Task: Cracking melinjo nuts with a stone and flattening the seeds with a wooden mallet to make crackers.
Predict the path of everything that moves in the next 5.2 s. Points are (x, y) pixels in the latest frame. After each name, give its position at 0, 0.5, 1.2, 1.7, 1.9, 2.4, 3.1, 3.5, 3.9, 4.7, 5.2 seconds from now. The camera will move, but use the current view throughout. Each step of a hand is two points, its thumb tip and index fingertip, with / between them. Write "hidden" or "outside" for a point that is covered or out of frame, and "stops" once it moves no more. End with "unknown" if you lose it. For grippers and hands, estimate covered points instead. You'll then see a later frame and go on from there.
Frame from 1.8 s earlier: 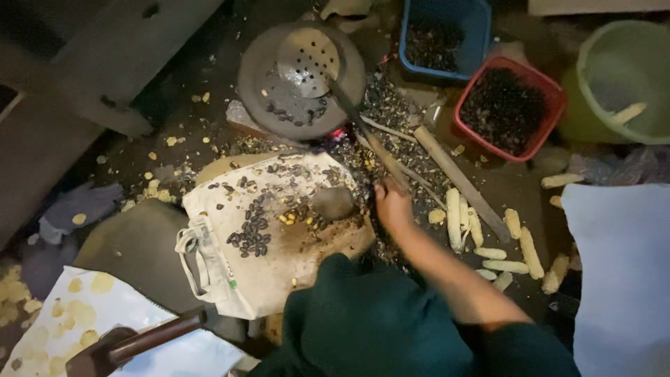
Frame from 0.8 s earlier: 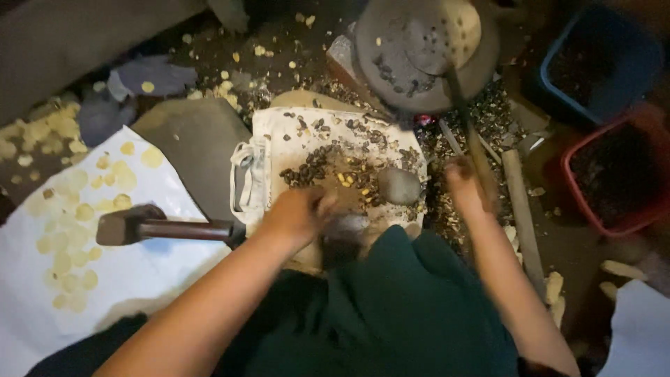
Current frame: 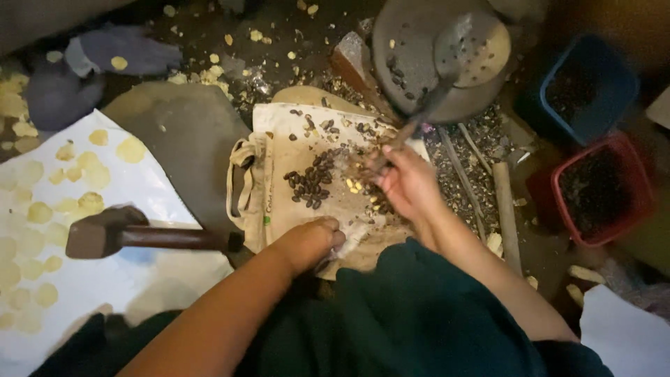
handful of yellow shelled melinjo seeds: (355, 185) (355, 185) (273, 125) (302, 194) hidden hidden hidden (327, 156) (327, 158) (326, 161) (336, 172)
left hand: (330, 250)/(332, 250) (327, 181)/(336, 194) (237, 117)/(248, 113) (286, 176)/(303, 188) (313, 173)/(328, 172) (358, 176)/(360, 179) (349, 179)/(351, 182) (324, 123)/(339, 142) (352, 193)/(350, 195) (329, 144)/(342, 146) (339, 154)/(349, 161)
right hand: (387, 145)/(387, 145) (389, 189)/(397, 184) (459, 277)/(478, 304) (358, 166)/(358, 155) (359, 165)/(360, 152) (373, 178)/(373, 168) (386, 208)/(384, 206) (379, 202)/(380, 193) (380, 212)/(374, 194) (360, 195)/(359, 187) (366, 151)/(368, 141)

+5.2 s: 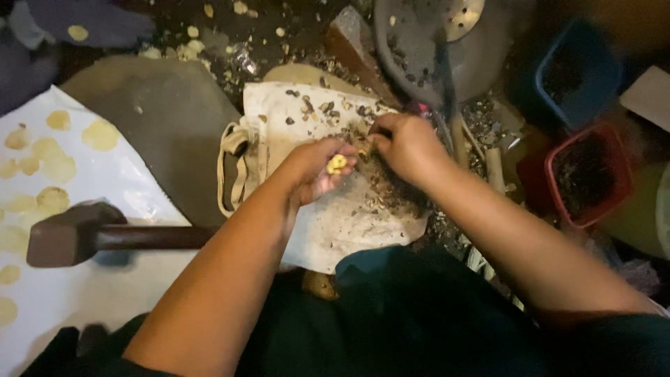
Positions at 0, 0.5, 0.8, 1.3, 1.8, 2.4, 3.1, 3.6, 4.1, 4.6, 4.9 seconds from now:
dark brown mallet: (109, 237) (109, 237) (109, 237) (109, 237) (109, 237) (109, 237) (125, 233) (175, 180) (113, 139) (118, 157) (111, 152)
handful of yellow shelled melinjo seeds: (336, 163) (311, 124) (312, 134) (322, 150) (302, 121) (317, 150) hidden hidden outside stops
left hand: (345, 144)/(355, 152) (312, 100)/(341, 83) (314, 111)/(330, 118) (323, 132)/(339, 131) (305, 93)/(319, 103) (328, 131)/(333, 133) (2, 191)/(14, 183) (19, 228)/(18, 219) (89, 180)/(84, 178) (20, 238)/outside outside
right hand: (373, 140)/(374, 130) (359, 173)/(361, 156) (376, 133)/(379, 147) (372, 136)/(362, 134) (378, 155)/(371, 145) (371, 155)/(371, 138) (127, 293)/(133, 242) (147, 215)/(181, 198) (69, 193)/(96, 154) (89, 201)/(122, 168) (75, 198)/(109, 177)

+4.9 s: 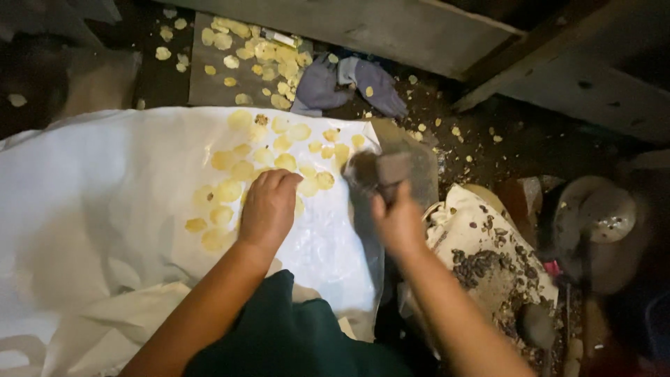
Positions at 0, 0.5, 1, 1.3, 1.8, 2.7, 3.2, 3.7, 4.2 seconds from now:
dark brown mallet: (385, 180) (405, 187) (378, 191) (385, 186) (338, 205) (371, 235) (373, 229) (460, 153) (401, 155)
left hand: (292, 187)/(299, 181) (327, 193)/(334, 166) (283, 187)/(282, 181) (320, 204)/(317, 197) (296, 202)/(279, 173) (278, 173)/(269, 155) (299, 185)/(299, 181) (348, 179)/(354, 153) (287, 197)/(281, 188)
right hand: (369, 198)/(386, 196) (385, 209)/(397, 220) (359, 211)/(380, 208) (368, 209)/(383, 209) (324, 226)/(347, 213) (365, 250)/(384, 252) (360, 246)/(381, 248) (424, 191)/(435, 178) (382, 173)/(407, 167)

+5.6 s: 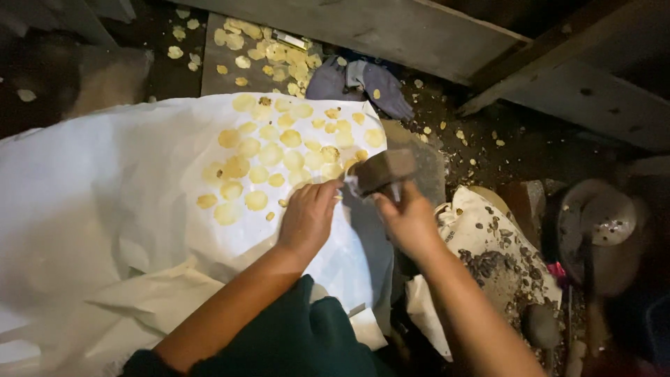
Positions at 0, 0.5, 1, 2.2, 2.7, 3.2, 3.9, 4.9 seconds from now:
dark brown mallet: (384, 180) (357, 200) (355, 199) (347, 179) (338, 173) (295, 201) (305, 200) (348, 228)
left hand: (335, 199)/(340, 184) (289, 212)/(284, 191) (295, 212)/(296, 202) (281, 237)/(276, 218) (277, 204)/(271, 197) (240, 196)/(224, 177) (247, 192)/(222, 163) (378, 177)/(405, 149)
right hand: (366, 202)/(386, 202) (352, 221)/(373, 212) (348, 216)/(366, 213) (334, 206)/(359, 200) (326, 206)/(345, 203) (296, 222)/(316, 207) (300, 222)/(321, 209) (548, 297)/(529, 265)

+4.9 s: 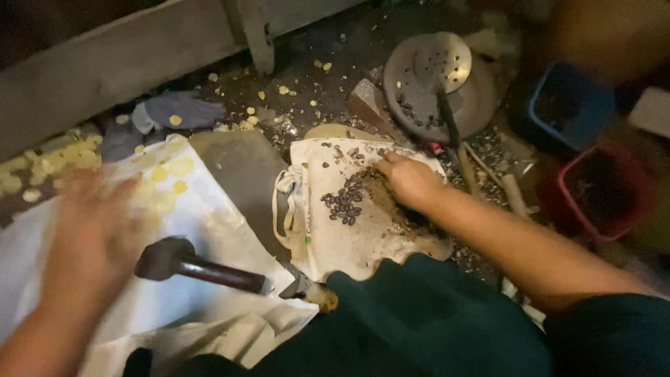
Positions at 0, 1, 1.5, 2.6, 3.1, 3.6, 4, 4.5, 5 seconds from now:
perforated metal ladle with wooden handle: (448, 117) (511, 106) (464, 120) (467, 114) (465, 122) stops
round grey stone: (430, 198) (430, 198) (430, 198) (430, 198) (424, 198) (382, 184) (394, 180) (391, 207) (376, 177)
left hand: (135, 221)/(134, 182) (374, 205)/(366, 181) (369, 203)/(360, 177) (367, 189)/(359, 168) (370, 191)/(367, 184) (358, 190)/(359, 179) (360, 190)/(358, 181) (368, 188)/(365, 184) (353, 188)/(353, 181)
right hand: (401, 178)/(373, 163) (524, 167)/(534, 154) (512, 162)/(503, 156) (446, 182)/(446, 162) (417, 220)/(424, 183) (379, 195)/(381, 173) (388, 192)/(394, 171) (390, 217)/(394, 199) (375, 187)/(375, 164)

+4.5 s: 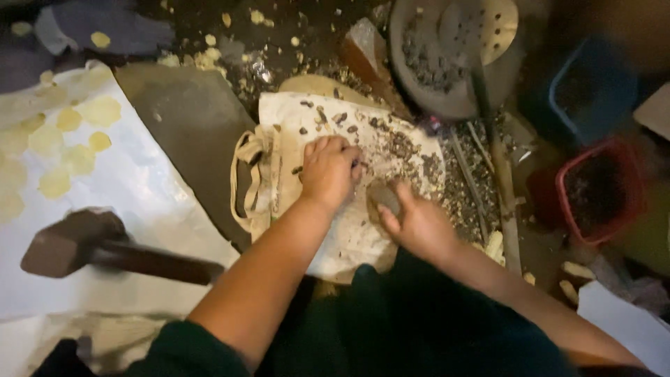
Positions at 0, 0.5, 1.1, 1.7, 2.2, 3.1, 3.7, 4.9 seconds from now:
round grey stone: (384, 198) (372, 161) (370, 160) (375, 159) (373, 154) (374, 167) (355, 160) (362, 163)
left hand: (359, 169)/(356, 163) (341, 168)/(342, 159) (339, 170)/(340, 160) (348, 177)/(340, 154) (339, 171)/(335, 162) (335, 170)/(336, 160) (333, 174)/(332, 160) (333, 174)/(331, 163)
right hand: (382, 212)/(389, 189) (370, 175)/(373, 145) (367, 176)/(374, 147) (374, 171)/(380, 141) (369, 171)/(377, 150) (367, 184)/(379, 160) (354, 178)/(356, 146) (360, 180)/(368, 156)

